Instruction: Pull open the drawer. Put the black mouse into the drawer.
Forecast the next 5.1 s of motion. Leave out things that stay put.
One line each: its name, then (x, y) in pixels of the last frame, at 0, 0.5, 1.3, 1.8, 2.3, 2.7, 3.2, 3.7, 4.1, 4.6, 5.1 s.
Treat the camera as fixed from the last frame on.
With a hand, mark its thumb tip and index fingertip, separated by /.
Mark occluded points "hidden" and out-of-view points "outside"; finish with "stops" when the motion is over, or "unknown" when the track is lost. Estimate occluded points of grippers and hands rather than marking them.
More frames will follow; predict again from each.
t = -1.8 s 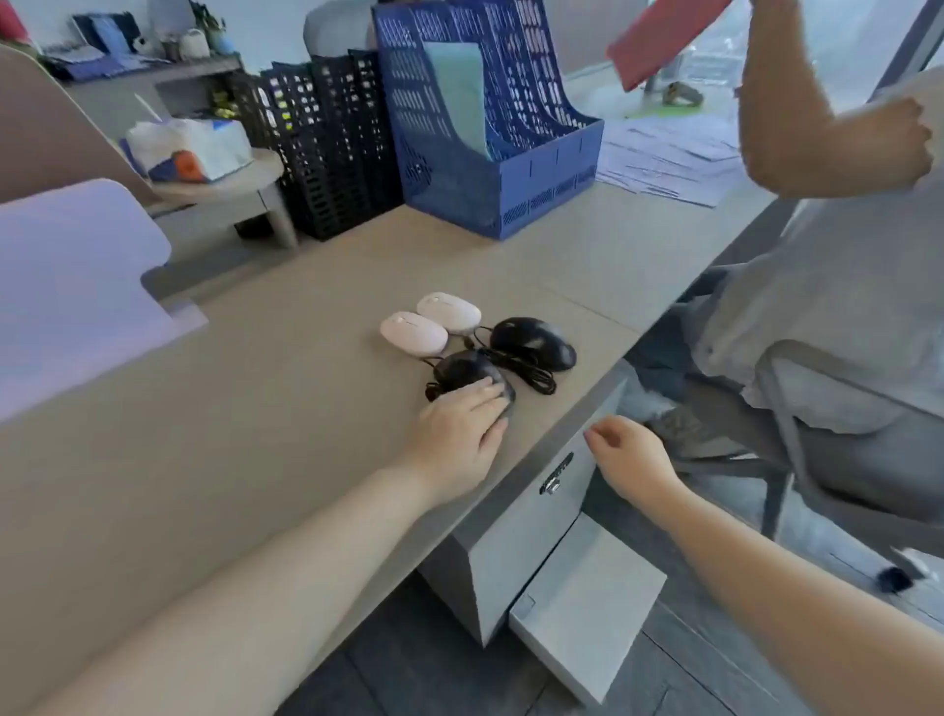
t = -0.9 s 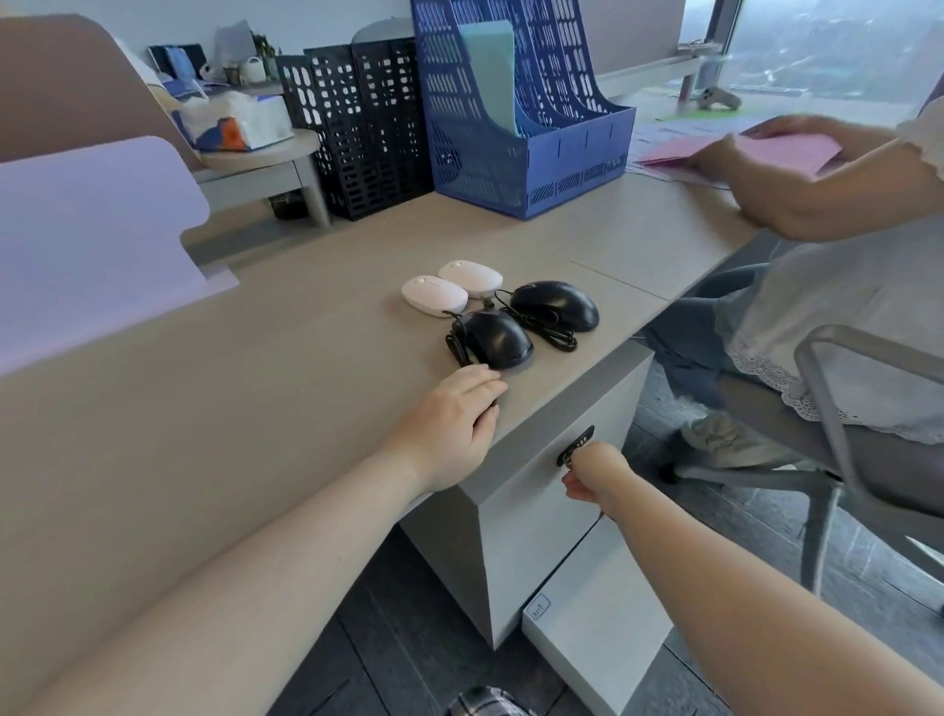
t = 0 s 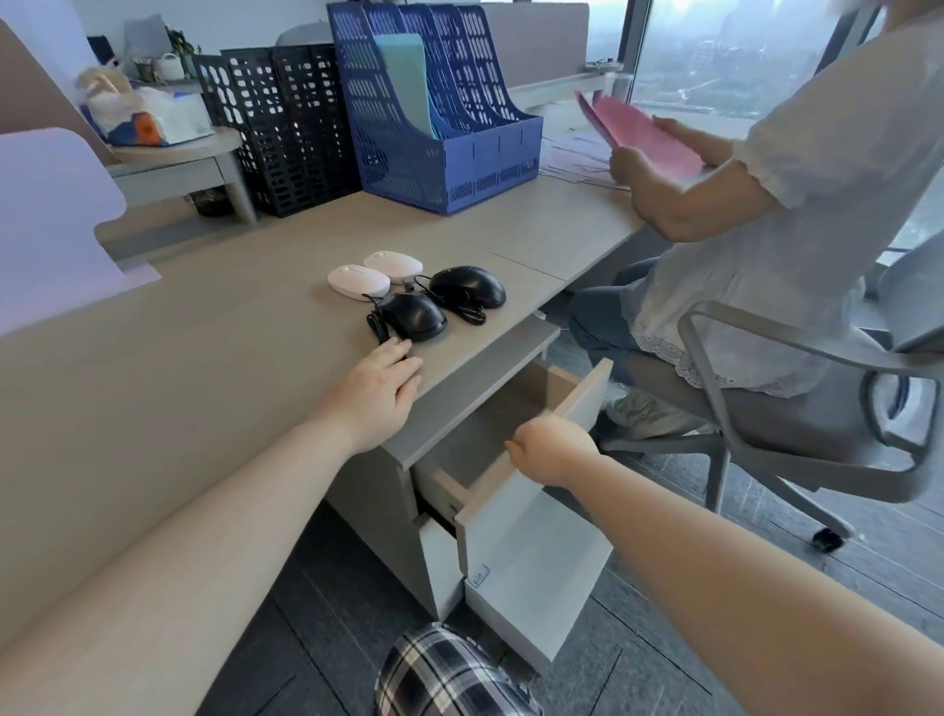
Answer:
light wooden drawer: (516, 461) (554, 498) (568, 496) stops
black wired mouse: (413, 316) (413, 316) (414, 316) (422, 313) (441, 323) (525, 348) (530, 444) (501, 463) (497, 465) (481, 457) (484, 452)
black wired mouse: (468, 288) (468, 288) (468, 288) (452, 285) (478, 294) (554, 316) (561, 398) (508, 426) (504, 428) (510, 424) (518, 427)
left hand: (412, 378)/(413, 365) (414, 375)/(415, 355) (408, 322)/(387, 306) (456, 328)/(401, 279) (460, 341)/(436, 310) (551, 365)/(515, 329) (557, 463)/(518, 419) (516, 481)/(487, 442) (522, 491)/(479, 437) (511, 464)/(479, 438) (511, 400)/(506, 396)
right hand: (511, 439)/(530, 460) (599, 481)/(618, 497) (532, 352)/(542, 374) (443, 303)/(452, 258) (472, 310)/(478, 270) (545, 336)/(552, 300) (555, 414)/(558, 380) (507, 443)/(513, 412) (500, 446)/(513, 419) (511, 432)/(517, 408) (537, 352)/(528, 356)

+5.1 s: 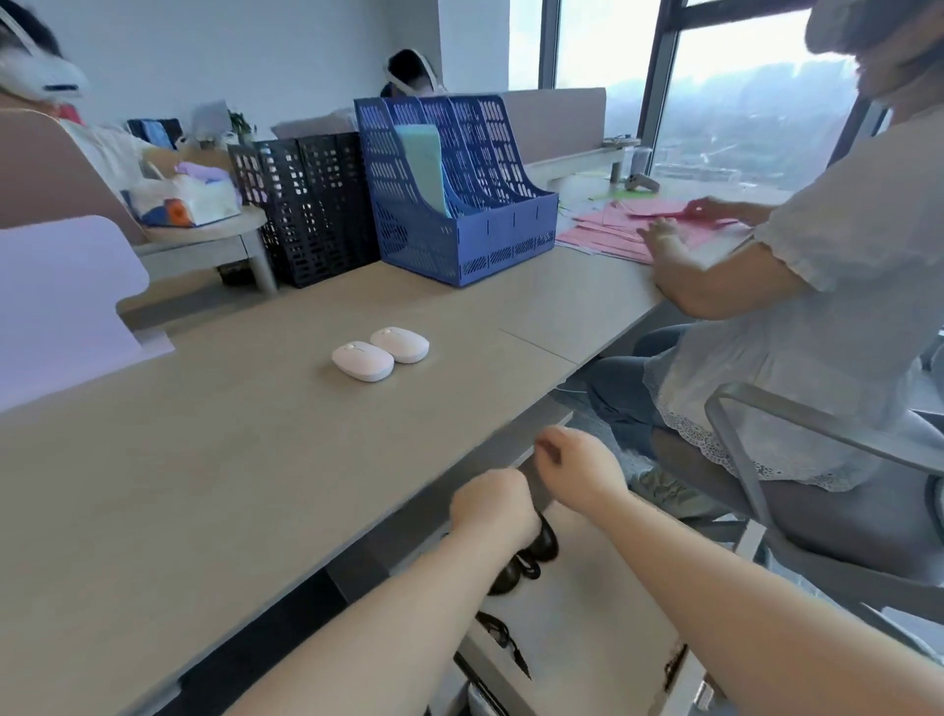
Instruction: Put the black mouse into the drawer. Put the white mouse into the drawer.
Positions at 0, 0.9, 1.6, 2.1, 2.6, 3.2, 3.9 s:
white wireless mouse: (363, 360) (371, 361) (437, 408) (573, 562) (565, 619) stops
white wireless mouse: (400, 344) (395, 341) (474, 379) (576, 486) (573, 576) stops
left hand: (514, 501)/(510, 494) (401, 372)/(351, 334) (477, 421)/(416, 364) (608, 584)/(547, 504) (587, 641)/(545, 550) (586, 632)/(547, 548) (596, 638)/(545, 544)
right hand: (544, 446)/(535, 448) (393, 349)/(404, 323) (464, 401)/(488, 362) (575, 511)/(590, 471) (583, 591)/(597, 565) (578, 608)/(591, 572) (580, 594)/(594, 562)

